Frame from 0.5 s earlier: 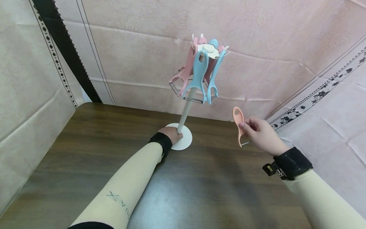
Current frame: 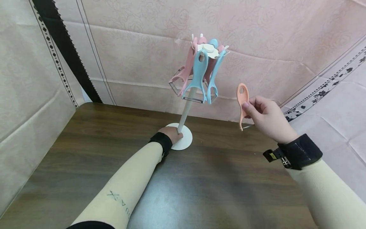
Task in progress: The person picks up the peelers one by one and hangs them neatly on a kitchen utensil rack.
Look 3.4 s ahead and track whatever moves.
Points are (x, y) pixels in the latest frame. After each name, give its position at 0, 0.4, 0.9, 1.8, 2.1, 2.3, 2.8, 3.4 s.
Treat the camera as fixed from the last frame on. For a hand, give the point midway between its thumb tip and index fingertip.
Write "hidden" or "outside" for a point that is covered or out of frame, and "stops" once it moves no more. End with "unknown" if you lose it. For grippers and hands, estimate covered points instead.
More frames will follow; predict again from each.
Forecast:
orange peeler: (243, 105) (239, 88) (232, 82) (224, 76) (222, 77) (220, 77) (212, 79) (208, 77)
right hand: (242, 108) (237, 93) (230, 85) (222, 81) (221, 82) (219, 83) (211, 92) (205, 90)

